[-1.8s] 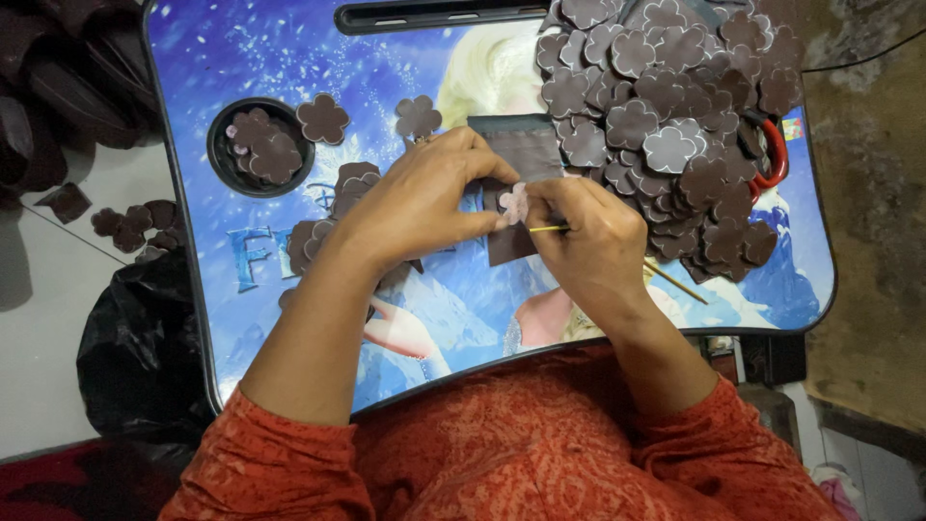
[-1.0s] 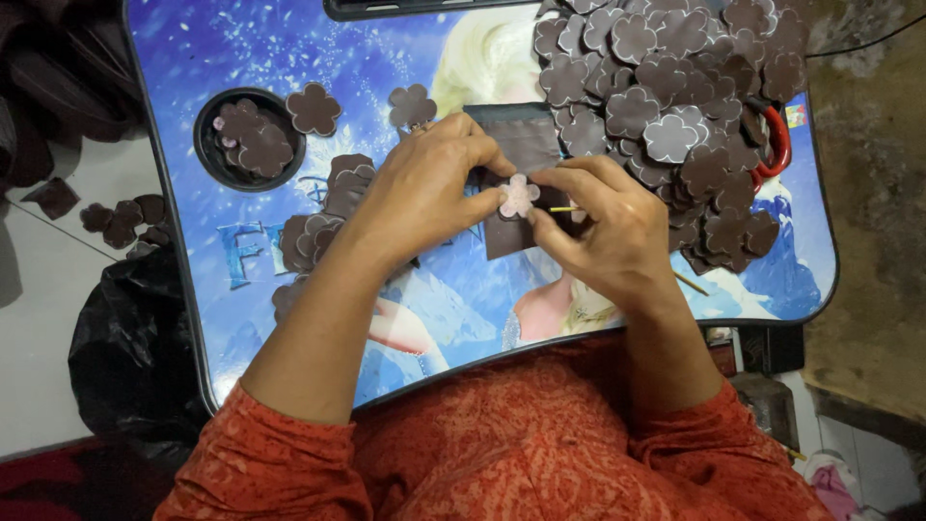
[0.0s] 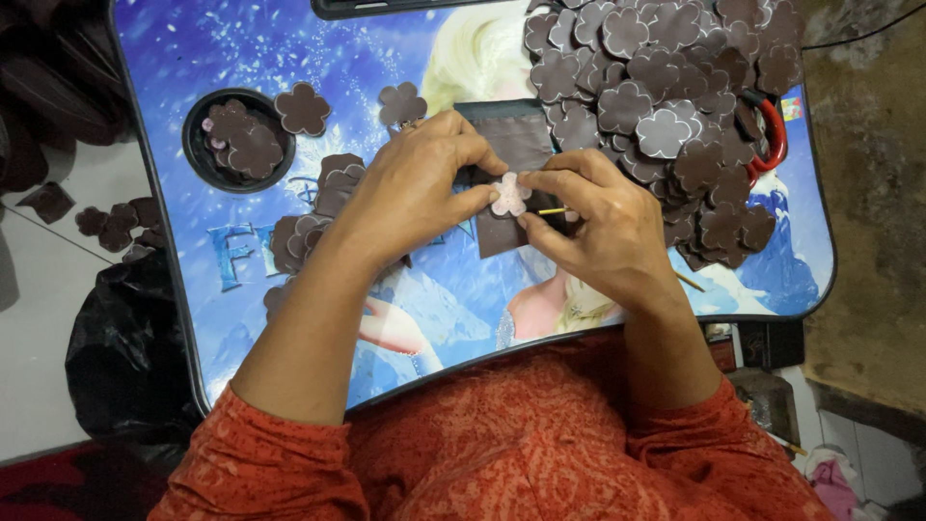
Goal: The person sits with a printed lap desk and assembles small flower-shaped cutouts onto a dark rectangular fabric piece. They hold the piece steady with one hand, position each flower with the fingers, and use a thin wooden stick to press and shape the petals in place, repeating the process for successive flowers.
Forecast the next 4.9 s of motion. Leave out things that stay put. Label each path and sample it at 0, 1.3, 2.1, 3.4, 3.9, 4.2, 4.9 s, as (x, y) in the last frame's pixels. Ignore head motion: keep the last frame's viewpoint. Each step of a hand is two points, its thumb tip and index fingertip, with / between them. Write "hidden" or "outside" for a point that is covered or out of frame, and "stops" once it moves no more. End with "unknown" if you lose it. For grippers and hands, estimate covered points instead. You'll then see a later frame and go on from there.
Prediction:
thin yellow stick: (553, 211) (549, 199) (543, 204) (542, 190) (555, 185) (560, 180) (576, 192)
left hand: (493, 198)/(493, 172) (479, 281)/(490, 239) (483, 283)/(495, 220) (485, 287)/(494, 208) (488, 267)/(500, 193) (491, 265)/(501, 195) (491, 250)/(507, 189)
right hand: (527, 219)/(527, 181) (511, 194)/(510, 205) (508, 196)/(505, 201) (508, 179)/(508, 188) (520, 173)/(526, 182) (530, 168)/(531, 175) (545, 177)/(547, 186)

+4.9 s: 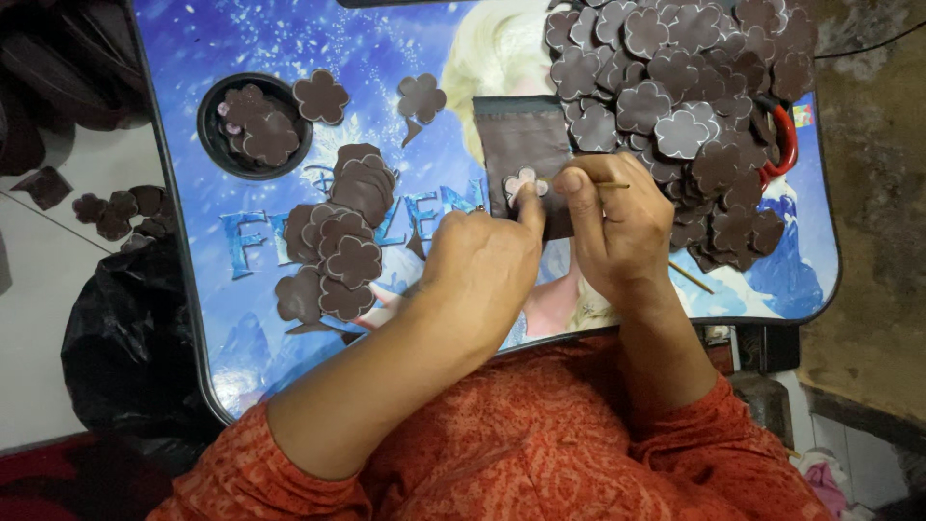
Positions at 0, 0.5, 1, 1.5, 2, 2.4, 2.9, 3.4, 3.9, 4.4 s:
thin yellow stick: (599, 185) (605, 188) (599, 194) (609, 186) (606, 194) (603, 197) (592, 205) (591, 207) (580, 212) (589, 213)
left hand: (505, 245)/(524, 183) (521, 216)/(522, 209) (536, 198)/(524, 191) (540, 198)/(525, 188) (537, 202)/(526, 185) (536, 201)/(521, 186) (525, 195)/(520, 187) (519, 193)/(517, 184) stops
right hand: (568, 170)/(569, 179) (576, 173)/(576, 182) (570, 183)/(574, 192) (583, 172)/(580, 180) (577, 181)/(575, 197) (574, 185)/(571, 204) (557, 194)/(558, 208) (555, 195)/(557, 205) (544, 204)/(547, 211) (549, 203)/(550, 213)

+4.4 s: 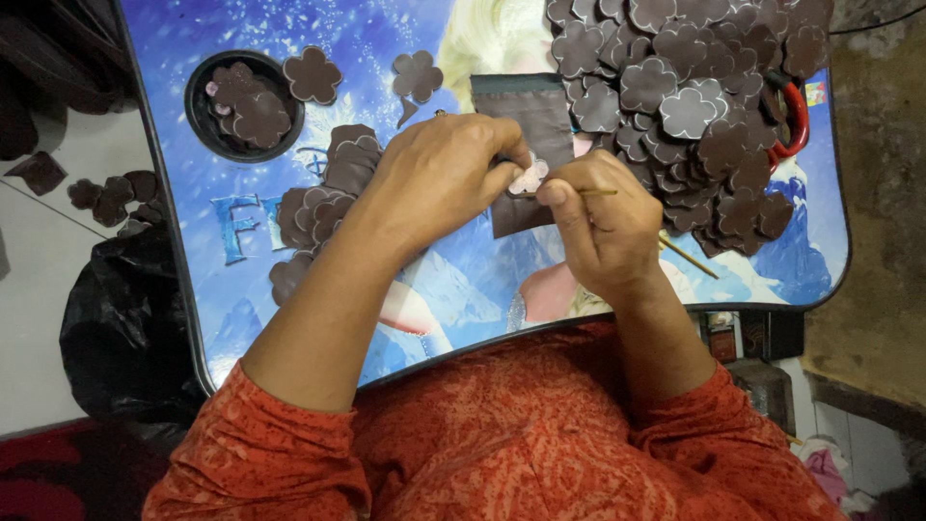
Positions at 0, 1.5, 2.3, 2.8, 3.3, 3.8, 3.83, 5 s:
small pink flower template: (528, 174) (517, 167) (491, 106) outside outside (399, 7) (405, 10) (603, 147)
thin yellow stick: (587, 192) (685, 168) (547, 149) (454, 187) (354, 229) (460, 212) (490, 200) (671, 141)
brown flower cutout: hidden (516, 171) (514, 164) (582, 130) (653, 95) stops
brown flower cutout: hidden hidden hidden hidden (361, 240) (487, 225) (514, 216) (537, 163)
left hand: (510, 170)/(515, 164) (532, 177)/(508, 138) (491, 84)/(477, 83) outside outside outside outside (536, 191)/(550, 139)
right hand: (545, 182)/(546, 193) (664, 162)/(636, 156) (523, 180)/(552, 149) (566, 139)/(580, 121) (364, 252)/(363, 215) (451, 221)/(454, 208) (472, 209)/(473, 197) (622, 139)/(622, 120)

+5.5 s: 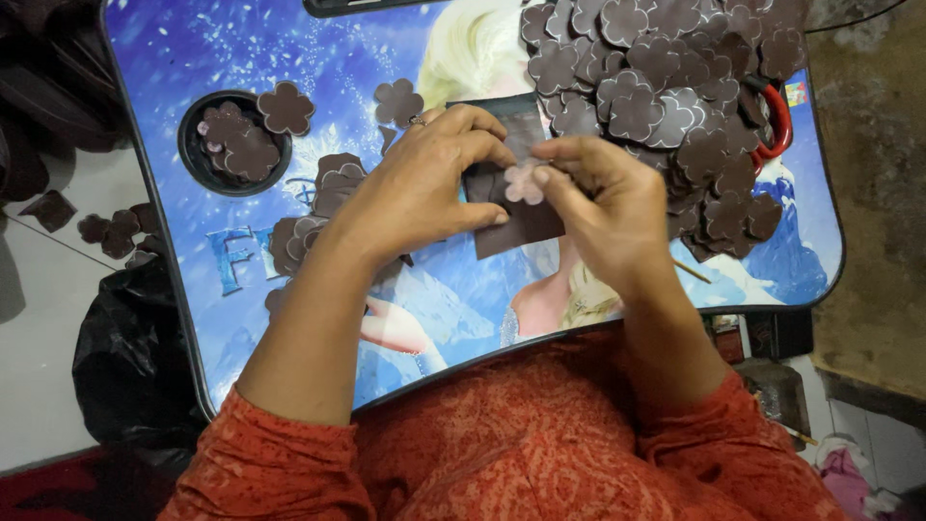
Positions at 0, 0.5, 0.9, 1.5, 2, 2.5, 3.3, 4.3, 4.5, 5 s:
thin yellow stick: (599, 163) (555, 172) (548, 179) (566, 202) (563, 214) (556, 219) (557, 216) (579, 205) (557, 201) (544, 213)
left hand: (500, 222)/(508, 163) (492, 215)/(505, 172) (495, 211)/(504, 171) (495, 205)/(504, 176) (495, 210)/(503, 179) (489, 196)/(501, 177) (490, 199)/(491, 182) (492, 271)/(505, 202) (502, 279)/(504, 237) (490, 293)/(493, 290)
right hand: (543, 175)/(542, 155) (525, 179)/(537, 166) (521, 182)/(534, 168) (536, 206)/(550, 180) (533, 213)/(545, 187) (532, 214)/(541, 185) (534, 215)/(541, 184) (555, 187)/(541, 194) (527, 195)/(524, 202) (513, 206)/(508, 207)

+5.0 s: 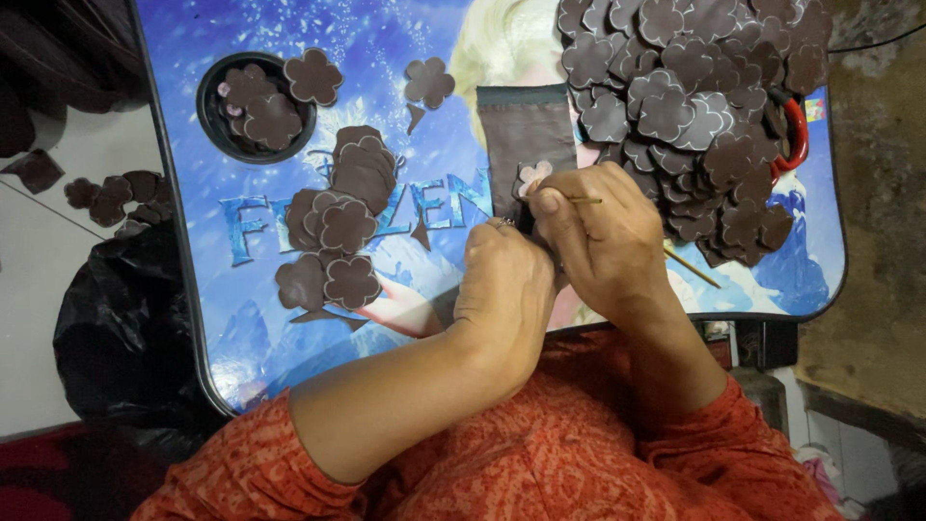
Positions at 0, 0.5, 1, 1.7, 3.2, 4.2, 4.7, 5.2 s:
thin yellow stick: (579, 200) (581, 182) (579, 174) (592, 169) (616, 165) (631, 183) (627, 185) (621, 192)
left hand: (506, 282)/(508, 279) (513, 275)/(513, 268) (518, 269)/(519, 264) (525, 258)/(528, 217) (533, 244)/(538, 187) (525, 244)/(538, 184) (526, 219)/(529, 203) (532, 189)/(535, 181)
right hand: (547, 191)/(541, 191) (551, 177)/(553, 180) (552, 165)/(553, 169) (557, 157)/(560, 161) (588, 150)/(585, 157) (603, 170)/(596, 182) (603, 171)/(592, 187) (595, 180)/(588, 193)

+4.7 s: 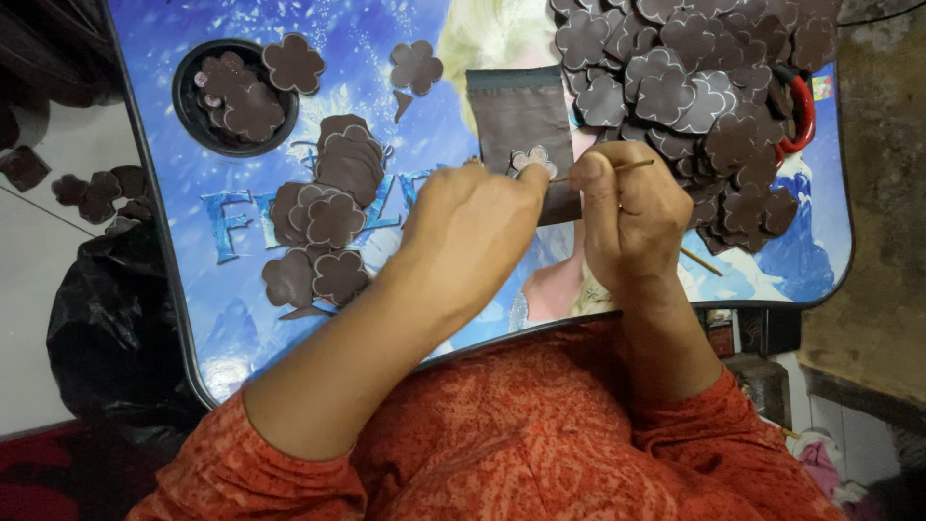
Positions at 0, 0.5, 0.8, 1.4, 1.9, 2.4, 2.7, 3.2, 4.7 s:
small pink flower template: (534, 165) (537, 170) (536, 171) (536, 170) (534, 169) (535, 170) (536, 172) (536, 173) (479, 13)
thin yellow stick: (619, 168) (614, 176) (609, 181) (594, 190) (590, 189) (594, 188) (592, 189) (630, 187) hidden
brown flower cutout: (531, 168) (531, 168) (531, 168) (531, 168) (531, 168) (531, 168) (531, 168) (531, 168) (593, 140)
left hand: (514, 207)/(517, 190) (519, 174)/(523, 166) (513, 175)/(520, 166) (515, 175)/(518, 167) (515, 175)/(517, 167) (515, 177)/(516, 166) (515, 177)/(517, 165) (518, 178)/(520, 166) outside
right hand: (593, 153)/(582, 171) (585, 163)/(578, 177) (578, 168)/(571, 188) (558, 178)/(555, 192) (556, 175)/(553, 190) (560, 176)/(559, 188) (559, 177)/(559, 192) (603, 172)/(582, 192) (607, 144)/(624, 123)

